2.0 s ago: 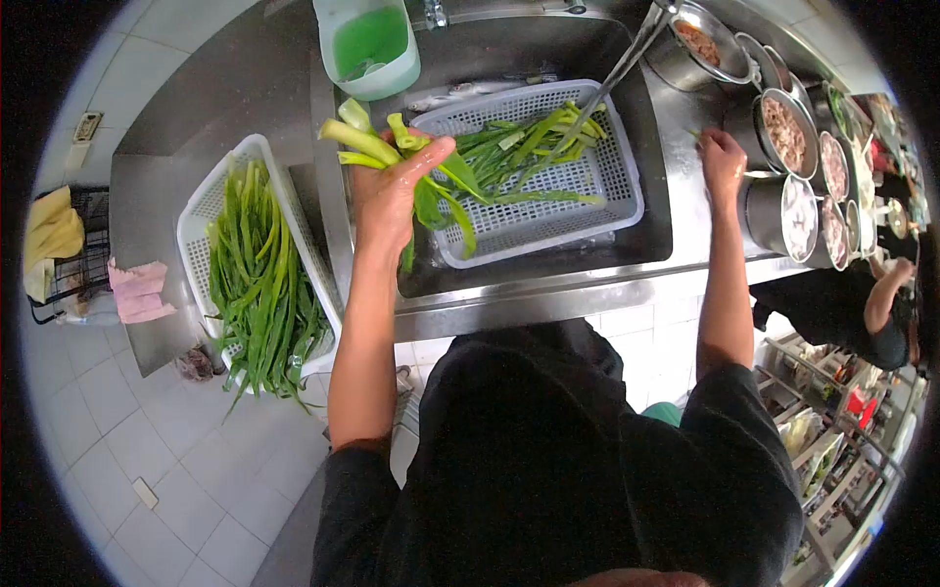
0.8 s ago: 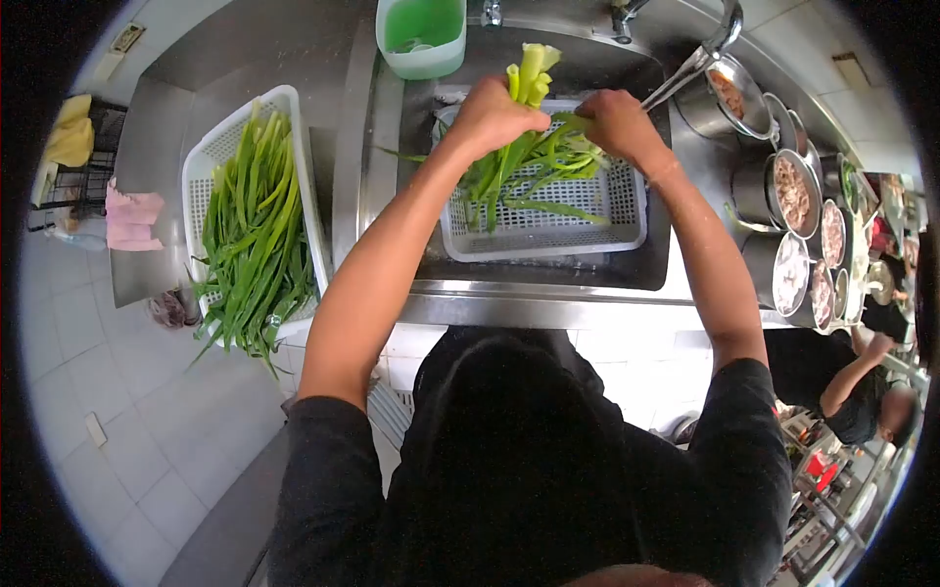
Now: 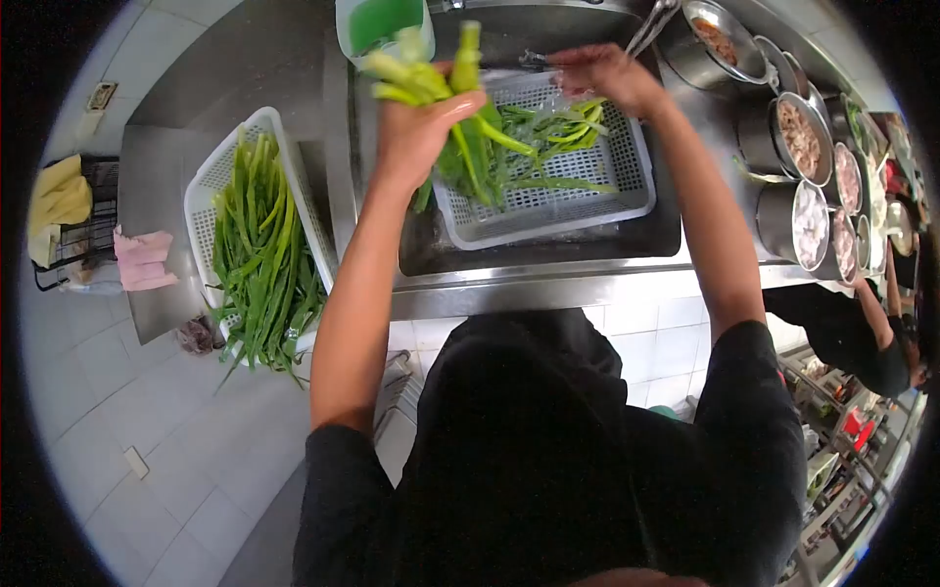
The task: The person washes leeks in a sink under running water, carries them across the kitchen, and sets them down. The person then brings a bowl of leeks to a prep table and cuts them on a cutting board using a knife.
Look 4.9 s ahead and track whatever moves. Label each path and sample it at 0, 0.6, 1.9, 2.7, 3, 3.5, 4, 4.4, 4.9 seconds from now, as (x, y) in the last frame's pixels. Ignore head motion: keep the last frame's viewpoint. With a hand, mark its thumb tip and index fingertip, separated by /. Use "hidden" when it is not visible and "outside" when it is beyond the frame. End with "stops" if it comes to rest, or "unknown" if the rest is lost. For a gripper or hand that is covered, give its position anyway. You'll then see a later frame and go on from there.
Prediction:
bunch of leeks: (448, 117) (329, 203) (267, 245) (251, 249) stops
bunch of leeks: (546, 135) (546, 135) (546, 135) (546, 135) (546, 135) (498, 104) (487, 135) (485, 139) (436, 153)
left hand: (480, 98)/(466, 76) (251, 185)/(242, 159) (239, 198)/(233, 203) (601, 125)/(601, 115) (578, 118)/(576, 105) (439, 47)/(466, 58) (504, 60)/(518, 70) (511, 100)/(505, 109) (451, 112)/(445, 120)
right hand: (560, 76)/(551, 65) (584, 110)/(587, 112) (583, 131)/(586, 126) (604, 105)/(606, 98) (572, 99)/(576, 95) (590, 129)/(592, 129) (549, 105)/(536, 96) (560, 78)/(564, 77) (586, 99)/(600, 98)

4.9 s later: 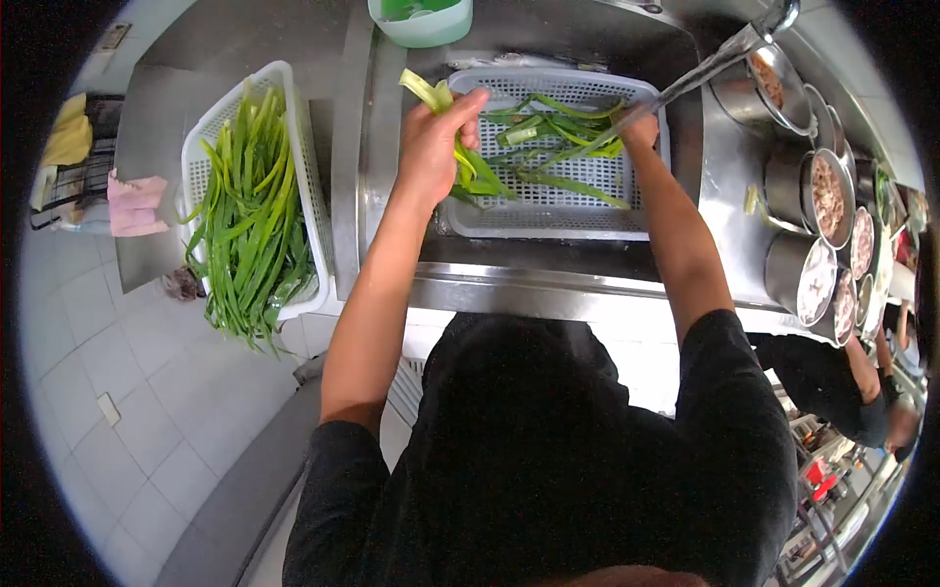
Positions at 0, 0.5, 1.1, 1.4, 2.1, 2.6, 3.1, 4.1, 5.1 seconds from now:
bunch of leeks: (458, 144) (447, 155) (543, 112) (578, 123) (373, 129) (521, 110) (417, 118) (367, 138) (392, 128)
left hand: (480, 98)/(472, 105) (467, 113)/(468, 114) (594, 89)/(590, 65) (635, 123)/(631, 95) (393, 73)/(397, 99) (575, 80)/(569, 74) (436, 71)/(445, 67) (378, 94)/(385, 92) (435, 92)/(414, 85)
right hand: (618, 106)/(632, 107) (613, 113)/(623, 109) (629, 84)/(627, 63) (626, 71)/(635, 60) (602, 101)/(613, 101) (584, 50)/(597, 41) (590, 116)/(586, 110) (633, 113)/(630, 105) (591, 116)/(599, 121)

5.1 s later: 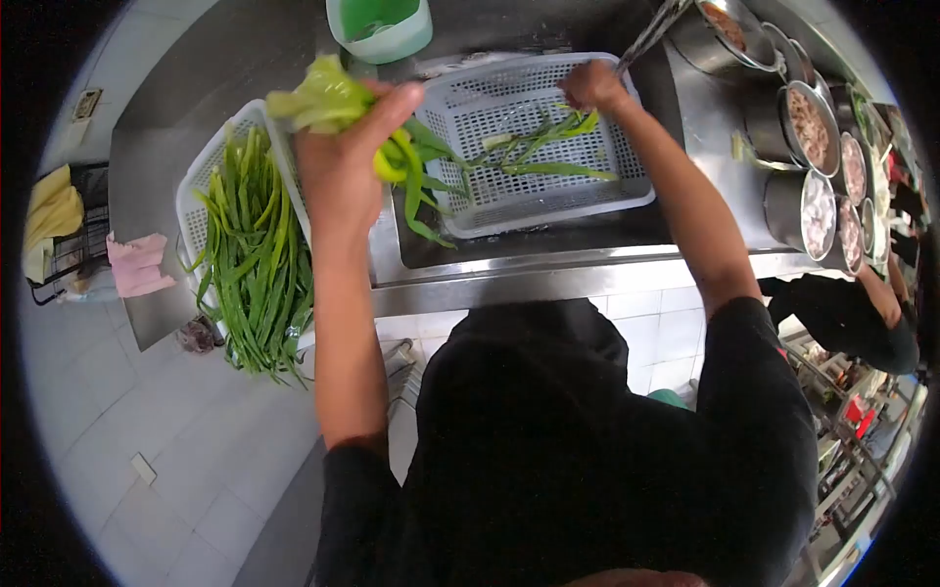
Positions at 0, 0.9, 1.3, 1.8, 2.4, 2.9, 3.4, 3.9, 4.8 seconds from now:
bunch of leeks: (376, 139) (383, 133) (501, 112) (404, 114) (393, 126) (494, 106) (367, 129) (306, 185) (407, 127)
left hand: (409, 96)/(388, 93) (411, 87)/(393, 82) (547, 60)/(531, 48) (409, 54)/(408, 48) (399, 71)/(404, 70) (517, 56)/(508, 49) (353, 80)/(363, 67) (279, 145)/(295, 133) (453, 92)/(445, 65)
right hand: (565, 97)/(574, 100) (576, 110)/(583, 110) (570, 70)/(563, 51) (572, 112)/(585, 118) (577, 109)/(582, 110) (517, 59)/(516, 45) (594, 168)/(597, 165) (594, 140)/(582, 126) (530, 72)/(533, 59)

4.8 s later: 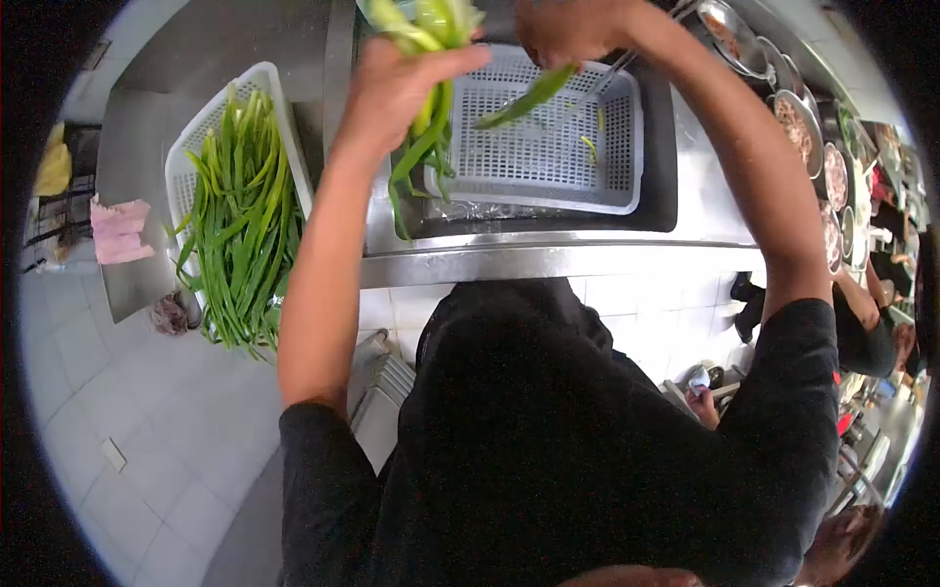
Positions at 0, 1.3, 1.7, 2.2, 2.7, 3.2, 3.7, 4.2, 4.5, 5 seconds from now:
bunch of leeks: (426, 88) (55, 424) (237, 206) (234, 219) stops
small yellow-green leek scraps: (596, 125) (596, 125) (569, 95) (571, 86) (566, 84) (559, 83) (550, 81) (460, 90) (493, 78) (442, 134)
right hand: (545, 53)/(547, 43) (580, 144)/(587, 140) (585, 115)/(589, 109) (576, 108)/(579, 106) (602, 121)/(606, 124) (579, 119)/(594, 117) (527, 88)/(533, 96) (510, 101)/(499, 74) (528, 101)/(525, 72) (563, 86)/(557, 81)

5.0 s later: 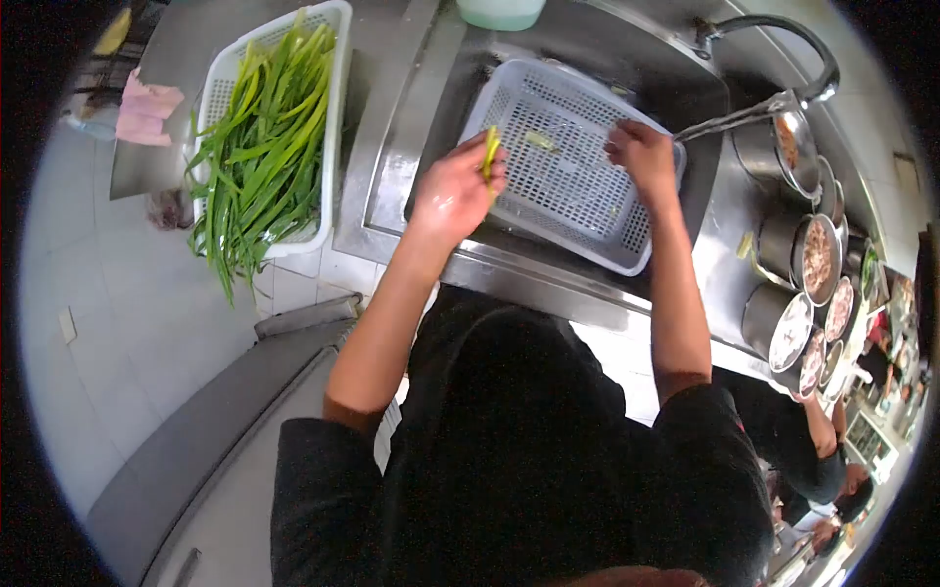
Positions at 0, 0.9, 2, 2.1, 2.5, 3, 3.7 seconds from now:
blue-gray plastic basket: (570, 164) (566, 137) (695, 411) (718, 445) (360, 416) (190, 169) (242, 142)
small yellow-green leek scraps: (489, 151) (228, 284) (241, 245) (247, 248) (232, 280) (159, 307) (185, 213)
left hand: (483, 144)/(494, 137) (216, 280)/(238, 252) (227, 246)/(246, 211) (233, 246)/(252, 207) (221, 269)/(233, 264) (145, 296)/(155, 300) (178, 200)/(189, 202)
right hand: (617, 133)/(614, 126) (640, 137)/(647, 128) (719, 530)/(743, 505) (722, 552)/(755, 526) (621, 538)/(670, 517) (222, 276)/(189, 255) (316, 112)/(342, 104)

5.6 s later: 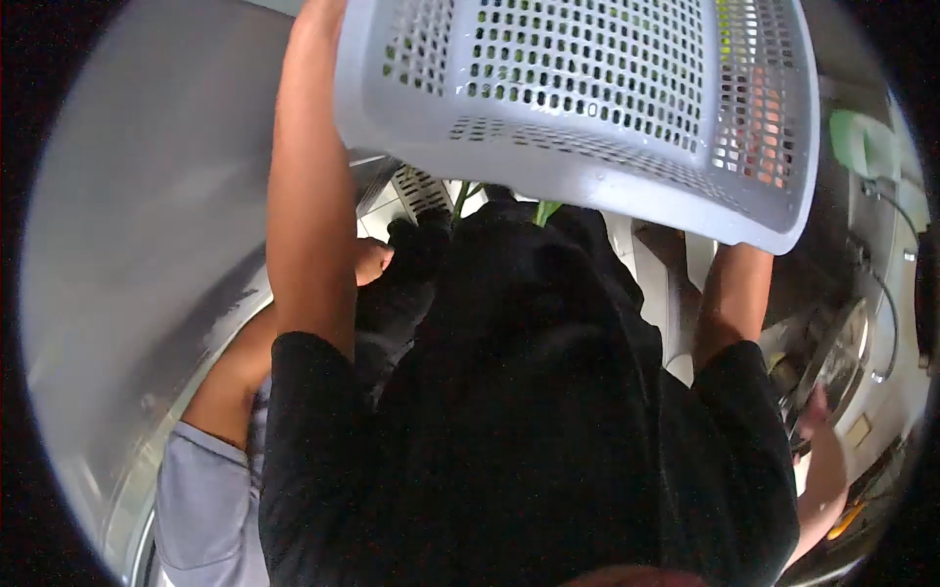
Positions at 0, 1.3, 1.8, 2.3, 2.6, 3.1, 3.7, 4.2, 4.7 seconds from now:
blue-gray plastic basket: (585, 73) hidden hidden hidden (570, 57) outside outside outside outside
white plastic basket: hidden hidden hidden hidden hidden (584, 21) (651, 35) (613, 20) (616, 16)

